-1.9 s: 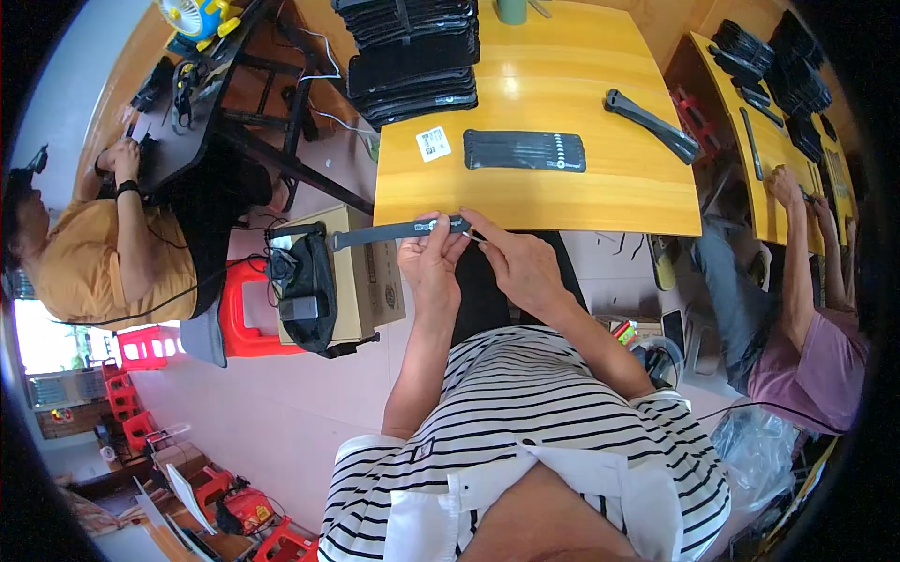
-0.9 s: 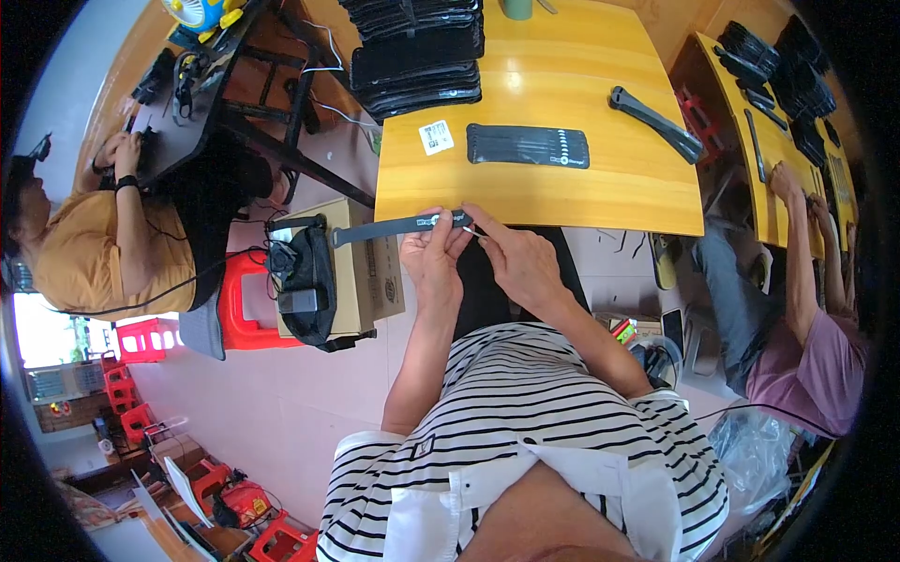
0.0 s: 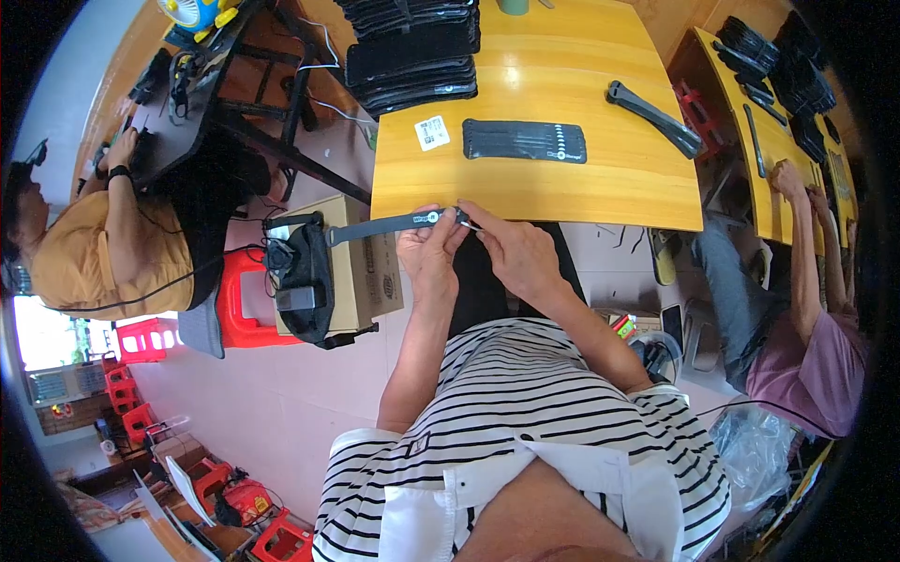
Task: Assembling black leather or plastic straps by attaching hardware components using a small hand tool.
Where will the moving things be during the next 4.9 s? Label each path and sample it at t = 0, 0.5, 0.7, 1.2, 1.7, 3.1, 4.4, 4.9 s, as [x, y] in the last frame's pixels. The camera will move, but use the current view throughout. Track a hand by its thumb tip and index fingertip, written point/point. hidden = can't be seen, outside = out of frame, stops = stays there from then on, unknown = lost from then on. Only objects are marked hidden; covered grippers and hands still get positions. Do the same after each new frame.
black strap with white logo: [398, 223] [399, 227] [399, 218] [400, 227] [409, 233] [397, 230] [421, 196] [400, 215]
yellow-handled screwdriver: [477, 229] [513, 236] [528, 239] [562, 246] hidden hidden hidden hidden
left hand: [449, 212]/[435, 204] [452, 212]/[438, 206] [456, 209]/[450, 203] [459, 209]/[454, 205] [459, 200]/[456, 194] [467, 214]/[462, 208] [461, 218]/[462, 214] [464, 233]/[459, 243]
right hand: [484, 236]/[469, 205] [492, 230]/[472, 203] [493, 231]/[471, 203] [500, 232]/[476, 207] [495, 231]/[477, 196] [507, 212]/[481, 198] [501, 228]/[475, 210] [486, 238]/[465, 222]

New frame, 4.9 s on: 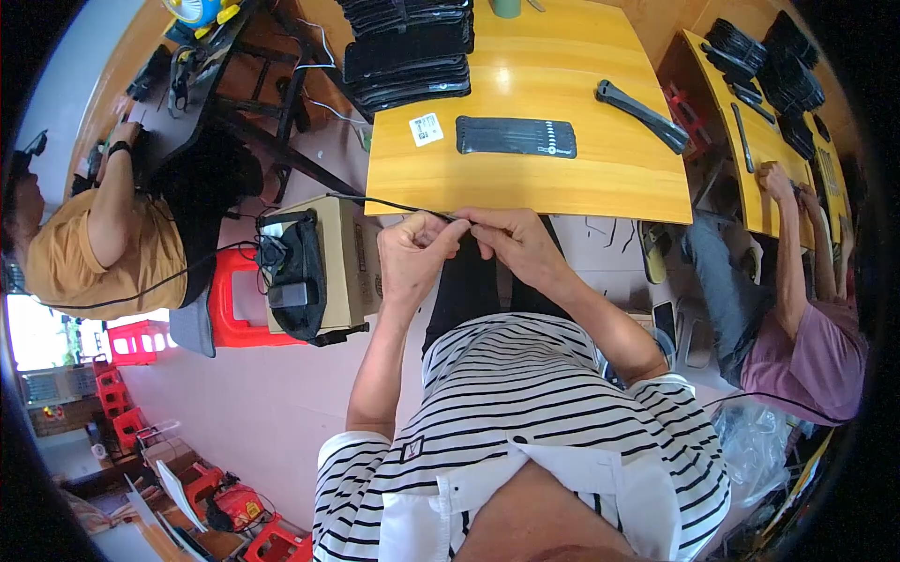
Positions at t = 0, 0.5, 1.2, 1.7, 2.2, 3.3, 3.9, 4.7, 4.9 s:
black strap with white logo: [394, 205] [398, 207] hidden hidden [259, 248] [392, 165] stops
black strap with white logo: hidden hidden hidden hidden [659, 209] [600, 245] [604, 247] [502, 227] [516, 220]
yellow-handled screwdriver: hidden [511, 258] [511, 255] [512, 254] [690, 229] [644, 247] [648, 249] [604, 282] [614, 263]
left hand: [457, 224]/[452, 235] [453, 237]/[445, 252] [451, 259]/[441, 282] [477, 232]/[477, 265] [244, 248]/[252, 270] [416, 195]/[430, 189] [420, 208]/[469, 238] [495, 208]/[518, 207] [474, 203]/[489, 199]
right hand: [478, 229]/[458, 214] [485, 239]/[460, 228] [470, 262]/[479, 273] [489, 232]/[496, 248] [698, 193]/[701, 215] [650, 219]/[655, 237] [647, 229]/[650, 245] [574, 243]/[569, 244] [585, 231]/[583, 233]

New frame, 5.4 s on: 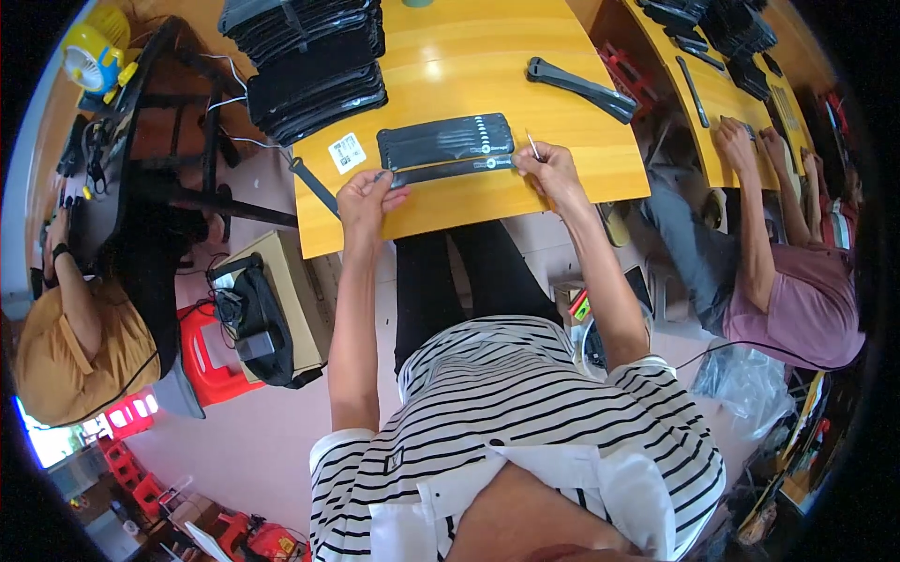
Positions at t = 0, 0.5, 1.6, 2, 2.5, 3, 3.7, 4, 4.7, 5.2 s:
black strap with white logo: [319, 191] [319, 191] [319, 191] [319, 191] [319, 191] [319, 191] [330, 191] [378, 244] [447, 199] [452, 164]
yellow-handled screwdriver: [539, 157] [529, 150] [524, 150] [522, 150] [522, 150] [523, 141] [516, 202] [523, 194] [539, 177] [528, 148]
left hand: [389, 171]/[392, 172] [391, 165]/[387, 168] [391, 163]/[387, 169] [390, 165]/[385, 172] [392, 164]/[381, 171] [378, 162]/[369, 165] [295, 169]/[291, 174] [347, 230]/[339, 221] [384, 197]/[386, 193] [390, 169]/[384, 169]
right hand: [514, 159]/[518, 162] [511, 151]/[514, 159] [510, 151]/[515, 158] [509, 151]/[516, 160] [512, 150]/[520, 154] [510, 146]/[515, 149] [506, 209]/[509, 215] [407, 244]/[408, 217] [514, 194]/[516, 196] [510, 152]/[517, 157]

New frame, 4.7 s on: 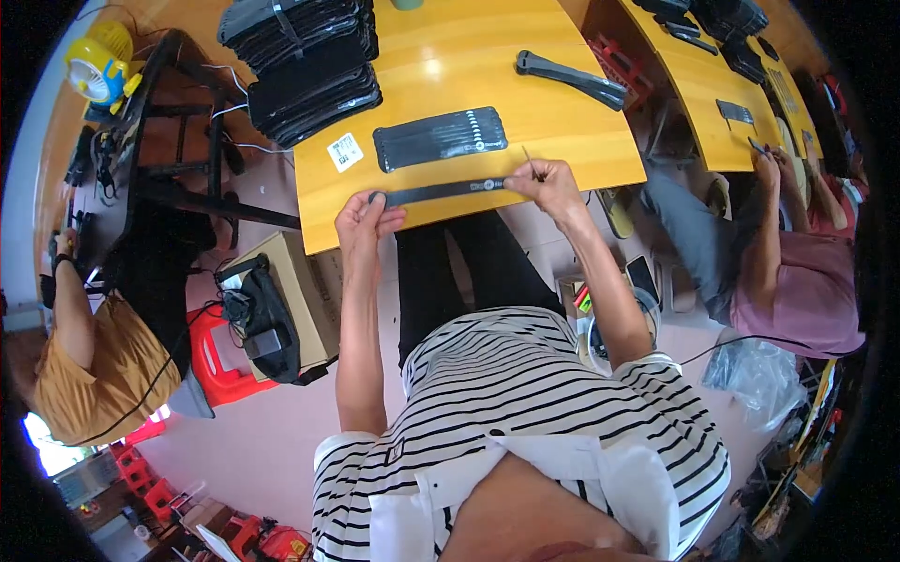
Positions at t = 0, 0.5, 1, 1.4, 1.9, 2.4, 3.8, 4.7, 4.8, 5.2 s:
black strap with white logo: [440, 191] [447, 159] [447, 157] [448, 157] [448, 160] [447, 161] hidden hidden hidden hidden
yellow-handled screwdriver: [532, 167] [521, 140] [520, 137] [521, 135] [518, 136] [519, 136] [552, 123] [524, 114] [541, 126] [541, 126]
sheet of overlapped black straps: [440, 138] [440, 138] [440, 138] [440, 138] [440, 138] [440, 138] [452, 129] [358, 178] [369, 180] [404, 187]
left hand: [381, 193]/[384, 190] [388, 167]/[383, 168] [388, 165]/[381, 166] [387, 164]/[380, 165] [389, 167]/[379, 168] [386, 172]/[375, 173] [409, 110]/[408, 120] [283, 230]/[307, 230] [293, 231]/[316, 225] [381, 224]/[354, 204]
right hand: [508, 185]/[510, 187] [504, 145]/[512, 150] [504, 144]/[512, 148] [504, 143]/[512, 147] [507, 144]/[510, 147] [507, 144]/[513, 146] [557, 127]/[559, 128] [529, 133]/[529, 109] [502, 132]/[499, 114] [454, 105]/[445, 124]

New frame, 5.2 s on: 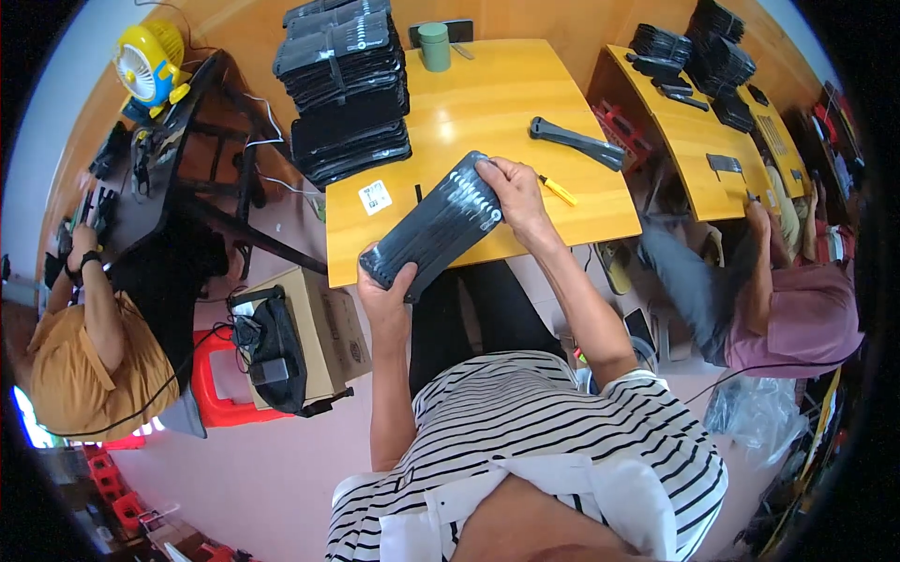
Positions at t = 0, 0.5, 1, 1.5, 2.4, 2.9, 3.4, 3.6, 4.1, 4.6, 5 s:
sheet of overlapped black straps: [435, 229] [467, 282] [405, 228] [396, 222] [346, 121] stops
bundle of black straps: [578, 142] [578, 142] [578, 142] [578, 142] [578, 142] [578, 142] [578, 142] [574, 143] [576, 143] [451, 232] [458, 247]
left hand: [408, 263]/[384, 244] [440, 283]/[446, 248] [377, 228]/[369, 220] [341, 224]/[345, 217] [294, 124]/[283, 127] [299, 132]/[292, 129] [270, 111]/[275, 101] [267, 250]/[390, 174] [413, 525]/[656, 503] [463, 254]/[474, 243] [468, 281]/[473, 276]
right hand: [479, 163]/[469, 179] [441, 218]/[439, 221] [479, 225]/[472, 233] [459, 186]/[451, 201] [385, 91]/[401, 93] [389, 99]/[404, 97] [544, 131]/[552, 118] [589, 156]/[594, 126] [589, 156]/[594, 142] [481, 274]/[472, 261] [478, 288]/[479, 285]

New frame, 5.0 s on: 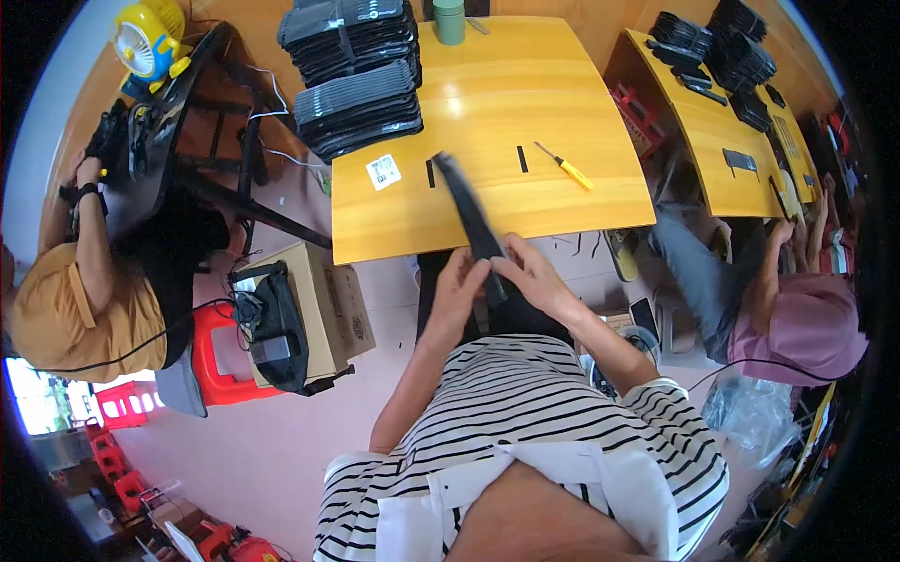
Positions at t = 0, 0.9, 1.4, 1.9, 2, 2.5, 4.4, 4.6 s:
bundle of black straps: [472, 225] [464, 230] [500, 239] [486, 274] [479, 273] [301, 268] [378, 234] [382, 235]
thin bundle of black straps: hidden hidden hidden [498, 225] [494, 255] [609, 229] [601, 144] [601, 144]
left hand: [480, 260]/[486, 256] [501, 309]/[497, 264] [496, 296]/[479, 273] [447, 211]/[464, 213] [434, 208]/[453, 213] [214, 255]/[233, 257] [387, 243]/[405, 231] [398, 245]/[406, 225]
right hand: [491, 268]/[492, 265] [493, 292]/[496, 271] [493, 188]/[501, 159] [480, 208]/[480, 205] [493, 200]/[490, 204] [673, 180]/[663, 193] [564, 168]/[567, 157] [564, 168]/[566, 158]

